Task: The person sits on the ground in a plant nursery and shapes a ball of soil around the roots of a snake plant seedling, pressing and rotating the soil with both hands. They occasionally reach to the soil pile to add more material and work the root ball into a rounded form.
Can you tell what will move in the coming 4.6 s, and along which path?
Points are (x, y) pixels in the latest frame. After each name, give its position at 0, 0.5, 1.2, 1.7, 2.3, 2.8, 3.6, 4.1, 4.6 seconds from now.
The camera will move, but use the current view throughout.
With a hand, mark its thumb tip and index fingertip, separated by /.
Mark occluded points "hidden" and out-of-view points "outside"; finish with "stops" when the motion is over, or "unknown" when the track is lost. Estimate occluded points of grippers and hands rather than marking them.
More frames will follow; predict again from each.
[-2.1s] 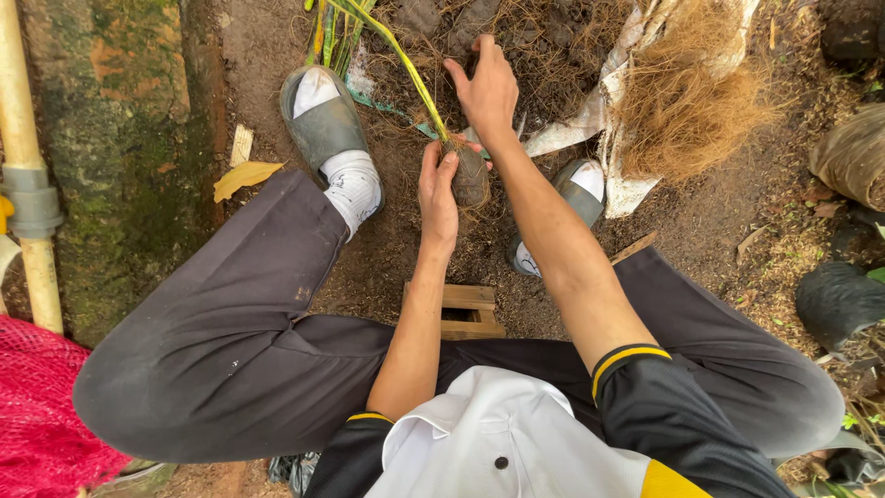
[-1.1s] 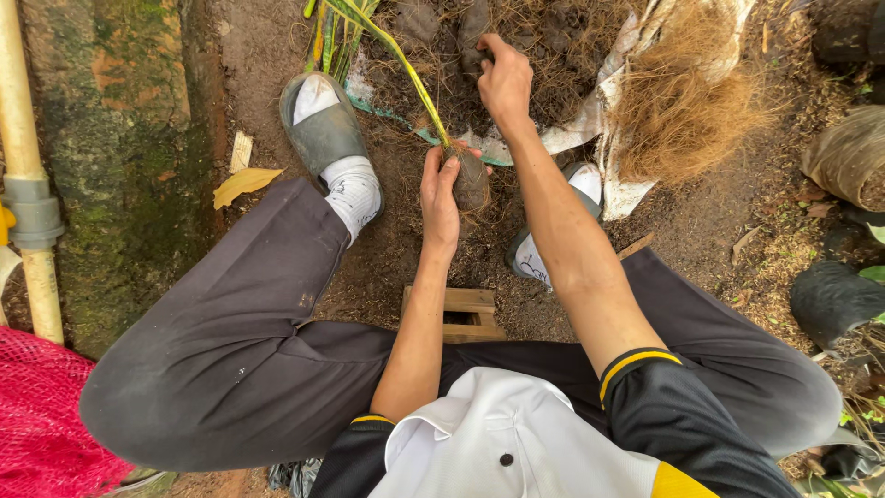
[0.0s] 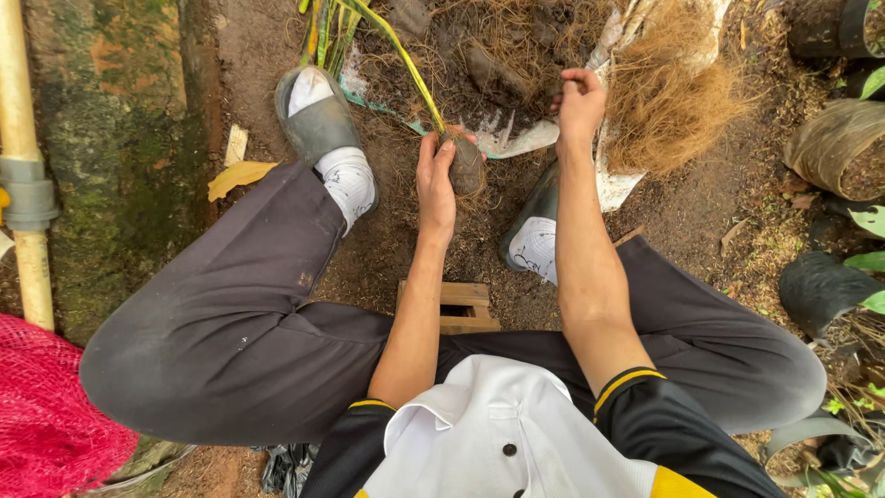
snake plant seedling with soil root ball: (465, 163) (464, 162) (463, 165) (463, 165) (464, 153) (472, 127) (511, 129) (581, 134) (594, 148)
large oblong soil clump: (495, 73) (494, 73) (495, 44) stops
left hand: (447, 143)/(458, 130) (447, 143)/(459, 129) (447, 143)/(458, 128) (448, 146)/(459, 134) (459, 133)/(454, 112) (468, 114)/(462, 82) (545, 145)/(521, 99) (534, 146)/(556, 100) (580, 181)/(571, 133)
right hand: (564, 63)/(558, 50) (500, 79)/(518, 57) (510, 55)/(513, 44) (463, 119)/(452, 82) (482, 106)/(482, 86) (520, 148)/(506, 115) (537, 142)/(553, 90) (559, 122)/(577, 102) (626, 103)/(597, 109)

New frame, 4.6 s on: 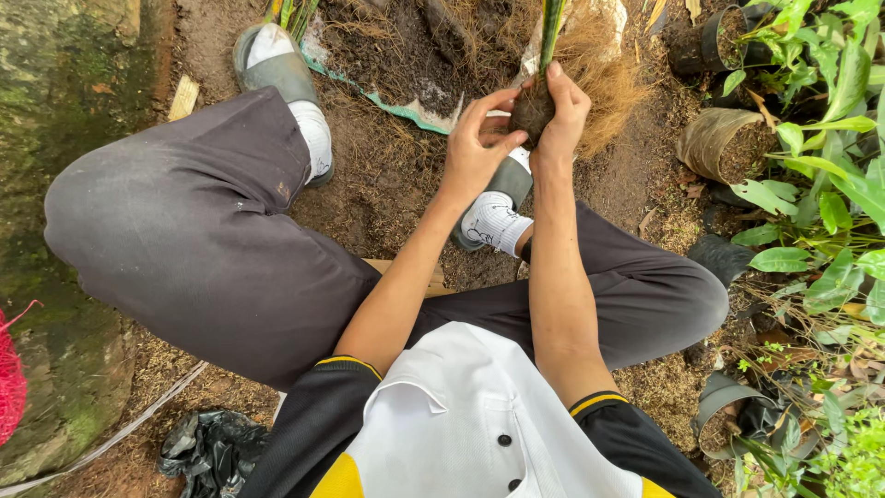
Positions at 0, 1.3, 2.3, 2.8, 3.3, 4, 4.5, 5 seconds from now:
snake plant seedling with soil root ball: (534, 109) (551, 126) (551, 122) (546, 124) (553, 117) (548, 127) (537, 122) (537, 132)
left hand: (523, 140)/(514, 95) (525, 127)/(519, 109) (528, 134)/(523, 112) (520, 129)/(518, 117) (527, 136)/(516, 110) (522, 121)/(508, 101) (499, 112)/(500, 101) (504, 117)/(509, 113)
right hand: (558, 65)/(534, 78) (596, 82)/(568, 94) (596, 99)/(562, 103) (572, 90)/(556, 85) (595, 104)/(568, 99) (588, 97)/(563, 98) (573, 94)/(550, 92) (580, 98)/(552, 103)

